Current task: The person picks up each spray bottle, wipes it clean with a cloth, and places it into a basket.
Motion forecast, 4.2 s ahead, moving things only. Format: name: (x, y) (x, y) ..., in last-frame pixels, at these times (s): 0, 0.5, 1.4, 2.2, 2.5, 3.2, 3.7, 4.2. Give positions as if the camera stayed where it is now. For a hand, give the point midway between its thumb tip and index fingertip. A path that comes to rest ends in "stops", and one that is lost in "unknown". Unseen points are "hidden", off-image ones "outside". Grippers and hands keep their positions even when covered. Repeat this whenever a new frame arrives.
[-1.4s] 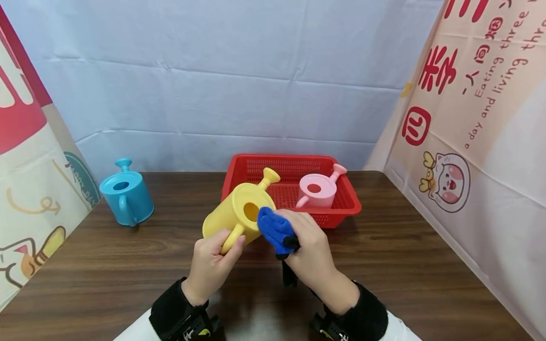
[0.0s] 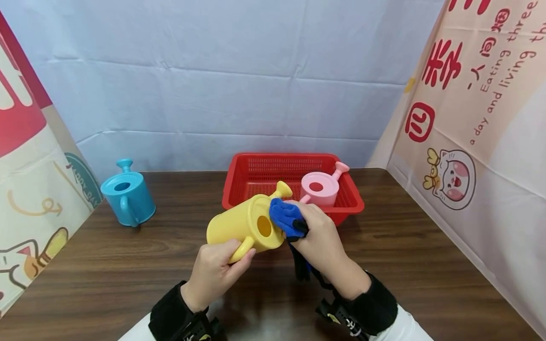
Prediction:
yellow watering can: (244, 225) (242, 224) (250, 236) (244, 233) (244, 233) (246, 238) stops
blue cloth with black trim: (288, 220) (273, 245) (296, 216) (273, 260) (273, 266) (297, 236) (288, 269) (277, 283)
left hand: (253, 259) (254, 257) (258, 270) (256, 266) (255, 265) (258, 276) (260, 286) (267, 286)
right hand: (289, 218) (273, 238) (299, 217) (274, 252) (273, 258) (299, 225) (283, 263) (272, 276)

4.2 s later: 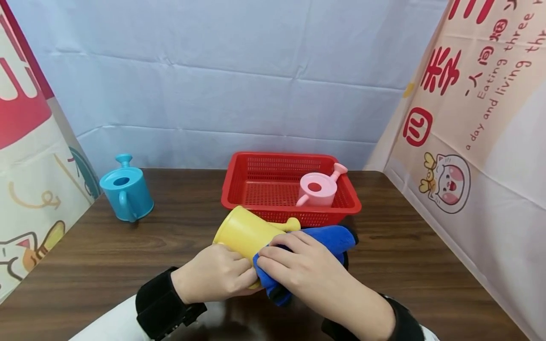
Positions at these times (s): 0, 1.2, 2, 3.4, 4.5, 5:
yellow watering can: (247, 238) (277, 283) (246, 244) (251, 254) (270, 271) (254, 263)
blue cloth with black trim: (275, 280) (247, 252) (287, 267) (283, 249) (271, 228) (285, 243)
left hand: (265, 283) (275, 296) (259, 286) (264, 291) (266, 312) (254, 308)
right hand: (270, 273) (241, 244) (283, 268) (281, 252) (273, 232) (286, 246)

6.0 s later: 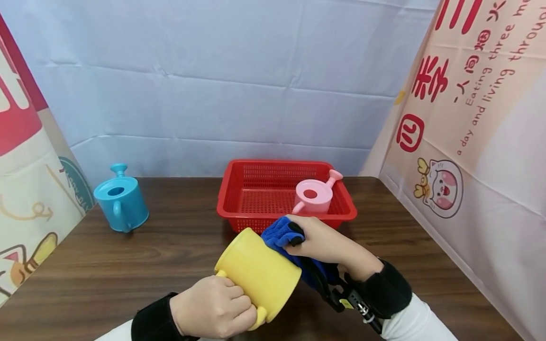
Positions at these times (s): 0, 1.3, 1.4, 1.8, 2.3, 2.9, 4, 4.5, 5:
yellow watering can: (258, 273) (244, 243) (244, 246) (236, 240) (238, 245) (238, 241) (238, 249) (225, 241) (234, 245)
blue cloth with black trim: (286, 239) (294, 216) (291, 216) (278, 239) (288, 217) (278, 236) (297, 229) (282, 257) (284, 247)
left hand: (258, 320) (232, 256) (230, 251) (206, 237) (206, 240) (207, 237) (206, 244) (194, 235) (203, 234)
right hand: (287, 242) (296, 213) (295, 213) (280, 233) (294, 214) (281, 231) (302, 219) (284, 249) (279, 237)

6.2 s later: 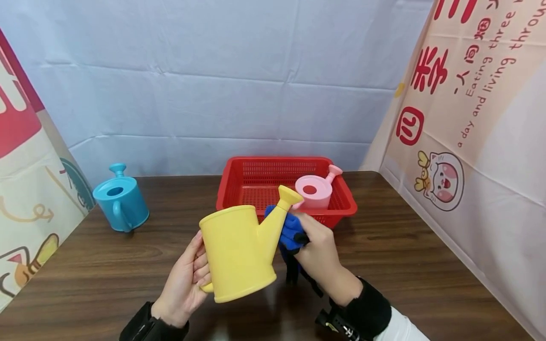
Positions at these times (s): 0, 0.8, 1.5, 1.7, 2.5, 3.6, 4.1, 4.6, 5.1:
yellow watering can: (237, 252) (225, 243) (240, 254) (240, 255) (240, 251) (238, 271) (239, 262) (231, 258) (219, 223)
blue cloth with black trim: (291, 233) (278, 247) (293, 227) (285, 232) (284, 231) (311, 230) (303, 223) (307, 232) (265, 237)
left hand: (211, 238) (194, 242) (225, 295) (228, 298) (229, 292) (218, 293) (225, 285) (201, 258) (192, 234)
right hand: (289, 222) (276, 241) (298, 218) (285, 227) (284, 229) (307, 209) (304, 216) (313, 205) (267, 234)

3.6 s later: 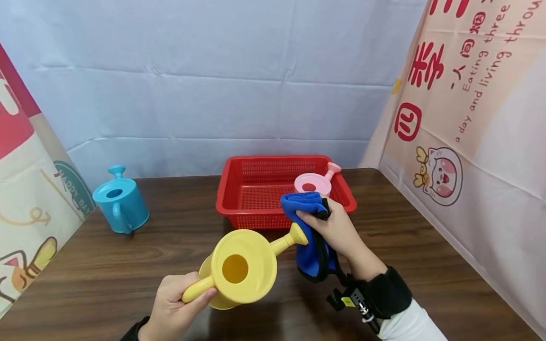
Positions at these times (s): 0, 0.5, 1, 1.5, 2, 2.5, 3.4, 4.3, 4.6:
yellow watering can: (239, 269) (240, 261) (231, 257) (219, 223) (221, 220) (217, 218) (215, 222) stops
blue cloth with black trim: (311, 227) (302, 220) (307, 230) (265, 235) (243, 266) (247, 258) (261, 239) (265, 230) (259, 241)
left hand: (219, 291) (226, 284) (201, 257) (192, 234) (192, 234) (190, 235) (189, 238) stops
right hand: (306, 207) (303, 214) (312, 203) (266, 233) (244, 258) (249, 250) (261, 235) (265, 225) (260, 235)

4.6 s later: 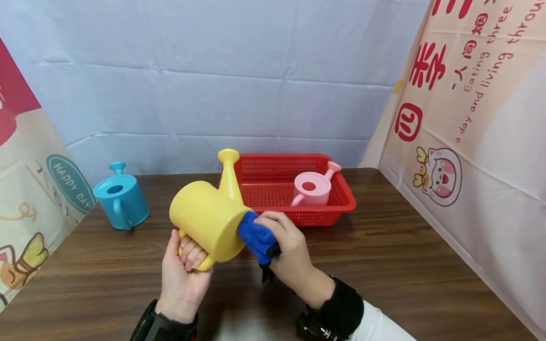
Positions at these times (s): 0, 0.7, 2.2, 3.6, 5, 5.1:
yellow watering can: (211, 220) (211, 214) (257, 169) (279, 187) stops
blue cloth with black trim: (258, 238) (234, 280) (270, 255) (284, 254) (285, 248) (283, 248)
left hand: (185, 235) (182, 233) (244, 173) (269, 203) (131, 207) (131, 207)
right hand: (260, 232) (233, 274) (272, 250) (286, 247) (287, 243) (285, 242)

